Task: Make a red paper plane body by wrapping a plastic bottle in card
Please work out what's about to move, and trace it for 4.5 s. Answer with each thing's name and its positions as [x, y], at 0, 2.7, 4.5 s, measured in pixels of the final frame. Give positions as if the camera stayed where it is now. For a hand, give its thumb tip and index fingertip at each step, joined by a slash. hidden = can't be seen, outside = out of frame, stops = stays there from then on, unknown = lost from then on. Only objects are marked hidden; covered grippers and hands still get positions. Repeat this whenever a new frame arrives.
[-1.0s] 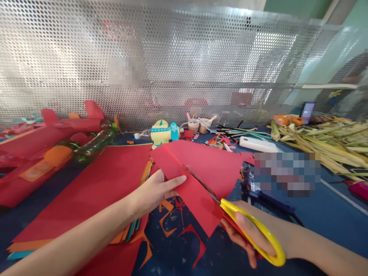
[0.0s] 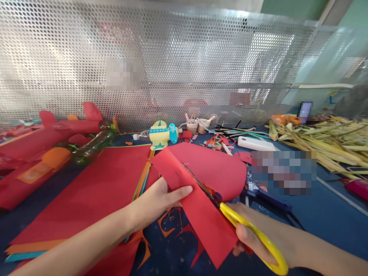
left hand: [194, 186]/[194, 183] [184, 174]/[186, 166] [189, 181]/[192, 168]
right hand: [234, 223]/[230, 243] [232, 225]/[236, 247] [239, 243]/[224, 237]

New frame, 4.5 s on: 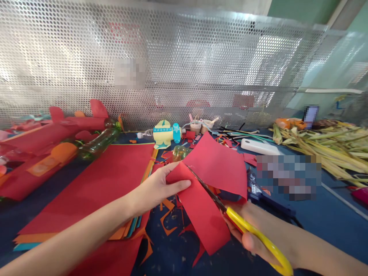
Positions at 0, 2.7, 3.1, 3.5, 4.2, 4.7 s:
scissors with yellow and red handles: [232, 215] [226, 210] [226, 210] [226, 210] [227, 219] [223, 209]
red card strip: [200, 209] [203, 216] [203, 217] [203, 218] [198, 212] [183, 187]
left hand: [194, 180]/[196, 168] [194, 187]/[199, 176] [196, 188]/[200, 182] [195, 189]/[197, 186] [184, 181]/[188, 176] [168, 176]/[165, 174]
right hand: [244, 243]/[227, 238] [225, 225]/[230, 227] unknown

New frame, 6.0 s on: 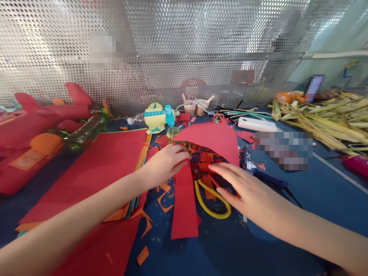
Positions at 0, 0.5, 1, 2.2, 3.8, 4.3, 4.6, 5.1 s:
red card sheet: [212, 136] [212, 136] [212, 136] [201, 130] [196, 124] stops
red card strip: [185, 199] [185, 194] [196, 210] [191, 204] hidden hidden hidden [190, 201]
white marker pen: hidden hidden hidden hidden [233, 145] [229, 141] [235, 143] [233, 153]
left hand: [185, 162]/[191, 163] [176, 234]/[190, 201] [198, 256]/[199, 213] [202, 258]/[202, 222] unknown
right hand: [221, 185]/[209, 172] [263, 174]/[256, 166] [267, 171]/[261, 163] [216, 151]/[214, 123] [228, 142]/[227, 136] [226, 142]/[227, 138] [229, 137]/[238, 146] [226, 148]/[230, 148]

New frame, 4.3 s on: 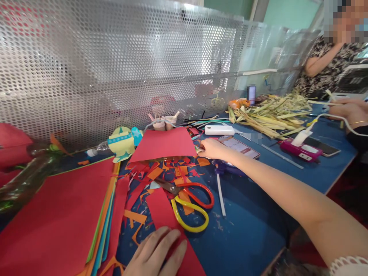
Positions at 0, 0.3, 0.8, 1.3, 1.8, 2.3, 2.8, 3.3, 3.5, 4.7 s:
red card strip: hidden hidden [170, 227] [171, 229] [174, 253] [175, 264] [176, 268] [176, 268] [176, 268] [190, 247]
white marker pen: [200, 151] [204, 153] [204, 162] [212, 166] [179, 223] [187, 231] [186, 233] [192, 245] [184, 236] [179, 199]
right hand: [198, 153]/[198, 149] [198, 148]/[207, 155] [198, 159]/[202, 158] [208, 169]/[217, 167] [187, 220]/[193, 229] [171, 263]/[175, 243] [165, 263]/[176, 241] [167, 274]/[178, 259] [170, 262]/[176, 244] [170, 201]/[176, 198]

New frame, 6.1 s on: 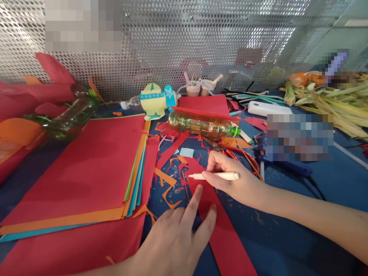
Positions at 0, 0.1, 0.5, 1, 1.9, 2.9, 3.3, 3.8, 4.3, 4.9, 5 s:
white marker pen: [214, 176] [214, 176] [221, 174] [227, 173] [217, 179] [217, 180] [232, 168] [230, 168] [235, 164] [232, 168] [227, 172]
left hand: [184, 232]/[212, 210] [184, 232]/[212, 210] [182, 233]/[211, 209] [186, 233]/[214, 210] [191, 234]/[211, 211] [192, 236]/[212, 212] [187, 232]/[213, 209] [186, 234]/[213, 209] [188, 234]/[213, 210] [190, 232]/[212, 210] [190, 231]/[211, 212]
right hand: [201, 174]/[214, 176] [201, 173]/[214, 175] [208, 170]/[221, 172] [215, 170]/[227, 173] [204, 177]/[217, 179] [205, 179]/[219, 180] [221, 165]/[233, 167] [220, 166]/[229, 168] [222, 162]/[233, 165] [220, 166]/[231, 168] [214, 169]/[226, 171]

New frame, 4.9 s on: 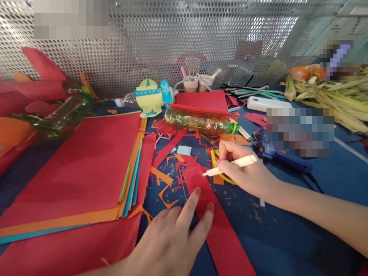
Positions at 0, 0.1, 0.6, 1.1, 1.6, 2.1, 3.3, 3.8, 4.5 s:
red card strip: [216, 219] [215, 218] [216, 219] [216, 218] [216, 218] [218, 227] [191, 194] [201, 211] [215, 226]
white marker pen: [230, 166] [225, 170] [214, 179] [222, 174] [230, 167] [232, 157] [235, 140] [234, 135] [209, 170]
left hand: [187, 232]/[210, 210] [187, 231]/[209, 211] [188, 235]/[210, 213] [185, 236]/[210, 214] [183, 235]/[208, 211] [177, 231]/[210, 206] [180, 172]/[188, 173] [196, 194]/[177, 222] [186, 206]/[199, 195]
right hand: [218, 164]/[229, 166] [211, 168]/[223, 169] [201, 182]/[215, 180] [209, 171]/[221, 173] [217, 166]/[229, 167] [219, 151]/[229, 156] [225, 152]/[225, 138] [220, 139]/[224, 130] [202, 181]/[199, 171]

